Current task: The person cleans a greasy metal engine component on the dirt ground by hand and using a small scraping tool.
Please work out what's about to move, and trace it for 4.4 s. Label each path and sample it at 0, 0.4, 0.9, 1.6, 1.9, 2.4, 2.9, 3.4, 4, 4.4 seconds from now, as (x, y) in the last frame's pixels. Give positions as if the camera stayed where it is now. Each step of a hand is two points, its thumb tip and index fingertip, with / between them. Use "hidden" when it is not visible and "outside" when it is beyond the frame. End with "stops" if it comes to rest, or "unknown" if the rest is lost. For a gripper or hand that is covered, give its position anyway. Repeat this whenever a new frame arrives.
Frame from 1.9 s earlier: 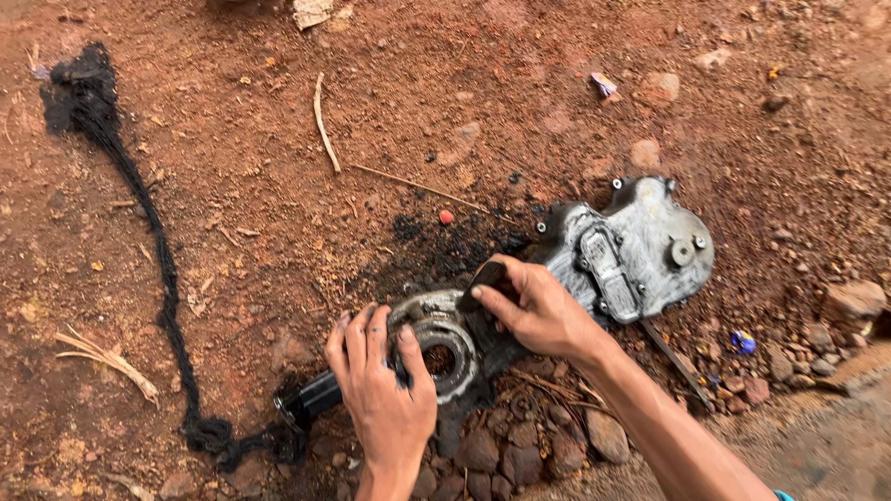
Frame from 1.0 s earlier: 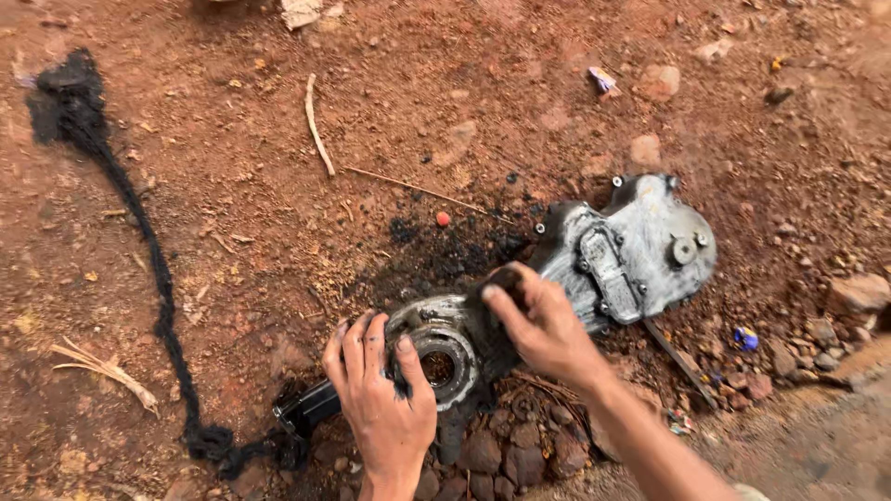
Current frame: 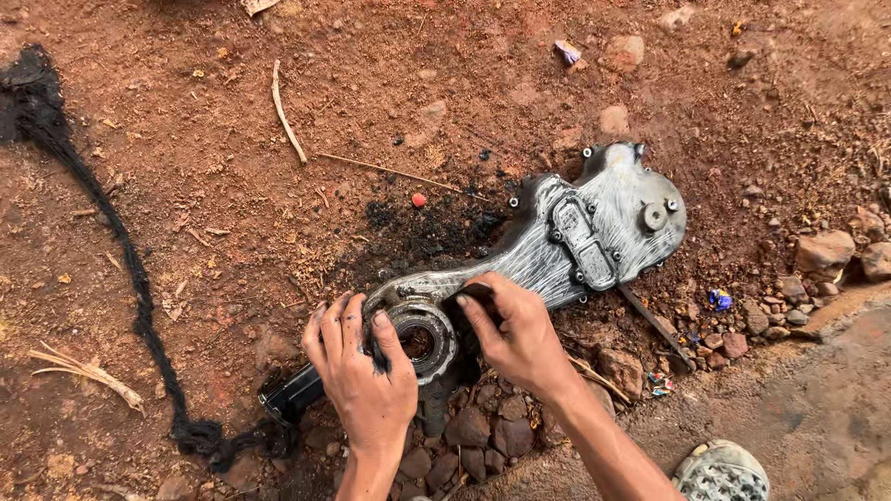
small dark scraping pad: (476, 295) (462, 287) (456, 299) (471, 326) (469, 320) (481, 312) (469, 312) (473, 316) (458, 311) (460, 313)
right hand: (461, 302)/(462, 292) (456, 303)/(454, 298) (457, 319)/(458, 313) (471, 331)/(474, 315) (472, 329)/(474, 314) (476, 318)/(480, 305) (464, 318)/(469, 312) (466, 319)/(469, 317) (453, 313)/(457, 308) (452, 315)/(451, 315)

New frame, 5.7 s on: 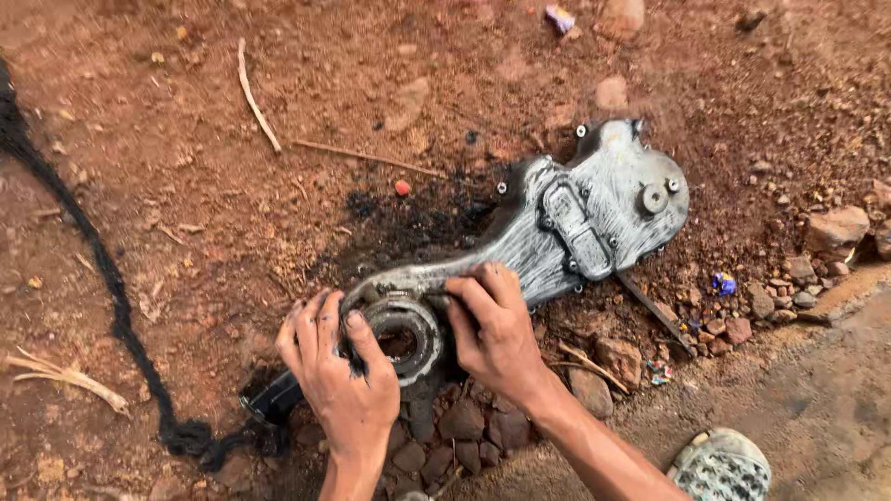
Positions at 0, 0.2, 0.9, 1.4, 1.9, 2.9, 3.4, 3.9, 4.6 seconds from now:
small dark scraping pad: (445, 298) (444, 302) (438, 281) (449, 313) (442, 292) (439, 277) (454, 283) (457, 266) (460, 278)
left hand: (355, 314)/(337, 296) (355, 314)/(337, 295) (355, 314)/(338, 293) (354, 316)/(335, 293) (357, 312)/(339, 292) (359, 309)/(339, 287) (360, 295)/(343, 282) stops
right hand: (450, 303)/(451, 286) (443, 307)/(445, 292) (446, 301)/(444, 290) (457, 326)/(445, 304) (444, 301)/(443, 291) (444, 293)/(442, 283) (455, 291)/(456, 270) (455, 277)/(447, 267) (450, 278)/(459, 274)

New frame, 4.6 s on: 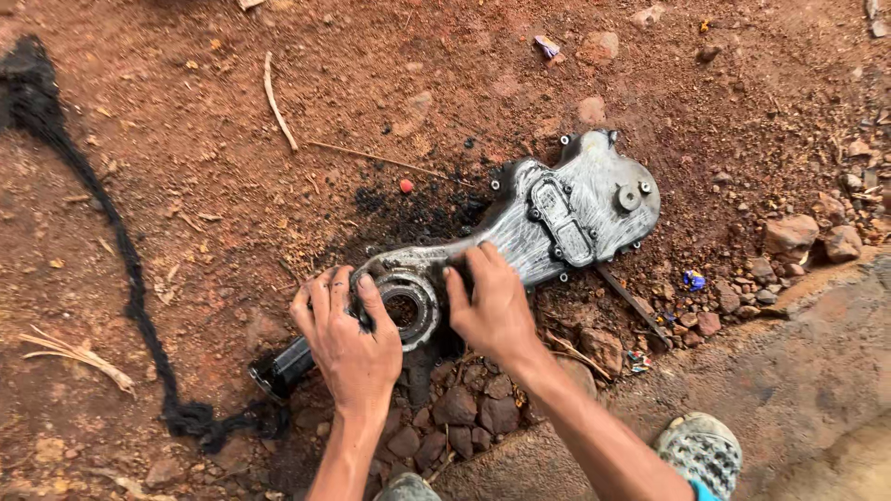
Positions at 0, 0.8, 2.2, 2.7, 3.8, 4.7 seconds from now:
small dark scraping pad: (458, 271) (438, 276) (568, 275) (571, 298) (518, 288) (572, 261)
right hand: (449, 271)/(457, 269) (454, 292)/(444, 263) (557, 269)/(546, 274) (553, 292)/(551, 295) (500, 293)/(503, 298) (554, 263)/(557, 263)

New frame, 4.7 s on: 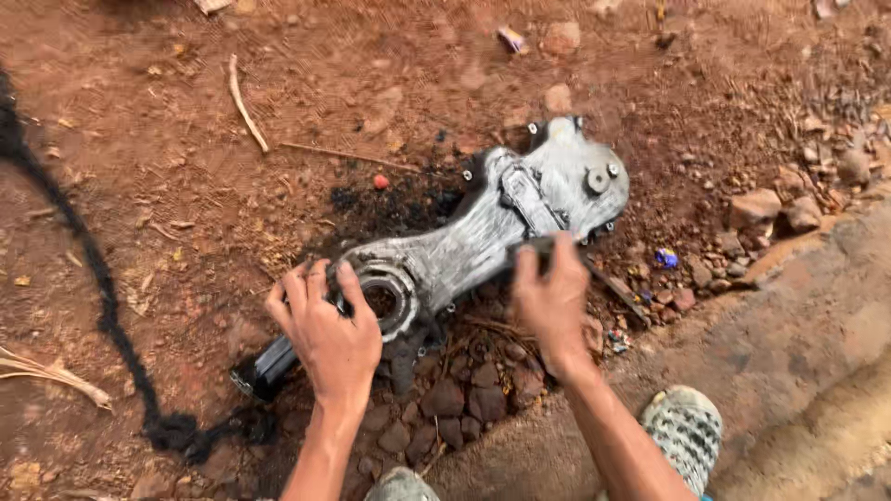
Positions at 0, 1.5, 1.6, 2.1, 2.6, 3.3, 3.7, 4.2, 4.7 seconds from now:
small dark scraping pad: (540, 248) (504, 266) (507, 253) (495, 274) (515, 219) (544, 213) (546, 215) (524, 232) (515, 235)
right hand: (524, 250)/(526, 251) (513, 265)/(508, 247) (516, 255)/(514, 237) (505, 268)/(503, 245) (512, 222)/(512, 218) (536, 213)/(539, 222) (532, 218)/(543, 218) (521, 231)/(528, 239) (521, 233)/(521, 238)

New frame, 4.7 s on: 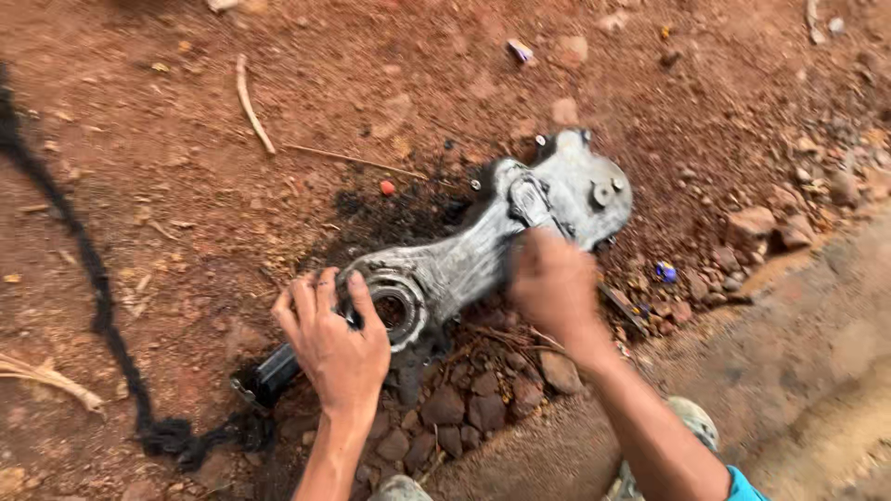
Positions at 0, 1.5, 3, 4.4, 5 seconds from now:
small dark scraping pad: (517, 248) (502, 278) (507, 290) (595, 262) (578, 245)
left hand: (357, 280)/(332, 277) (358, 280)/(333, 275) (449, 404)/(396, 304) (415, 378)/(403, 290) (418, 371)/(407, 292)
right hand: (522, 246)/(522, 251) (488, 273)/(489, 277) (493, 294)/(492, 287) (587, 264)/(583, 271) (573, 246)/(571, 248)

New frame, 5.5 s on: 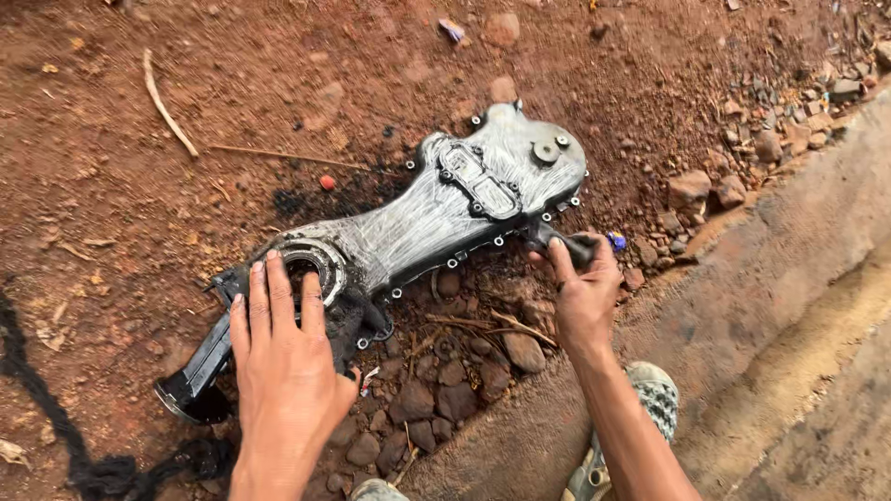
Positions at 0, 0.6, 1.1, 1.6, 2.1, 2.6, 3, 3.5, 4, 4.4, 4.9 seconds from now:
greasy silver engine cover: (423, 225) (424, 215) (427, 220) (427, 216) (423, 218) (426, 219) (427, 219) (427, 221) (426, 217) (424, 216) (424, 200)
small dark scraping pad: (561, 244) (533, 229) (528, 223) (518, 211) (519, 222) (531, 222) (534, 204) (532, 215) (511, 211) (535, 193) (557, 193)
left hand: (351, 367)/(307, 268) (353, 358)/(307, 253) (356, 362)/(309, 255) (349, 359)/(309, 256) (357, 356)/(312, 253) (359, 351)/(317, 253) (353, 354)/(319, 255) (355, 357)/(318, 256) (356, 354)/(319, 253) (361, 355)/(314, 251) (336, 346)/(290, 230)
right hand: (558, 238)/(562, 235) (523, 230)/(526, 224) (526, 226)/(535, 217) (513, 216)/(513, 212) (518, 227)/(522, 232) (529, 226)/(536, 231) (536, 210)/(541, 222) (530, 217)/(540, 226) (512, 213)/(523, 222) (535, 207)/(532, 202) (541, 200)/(541, 192)

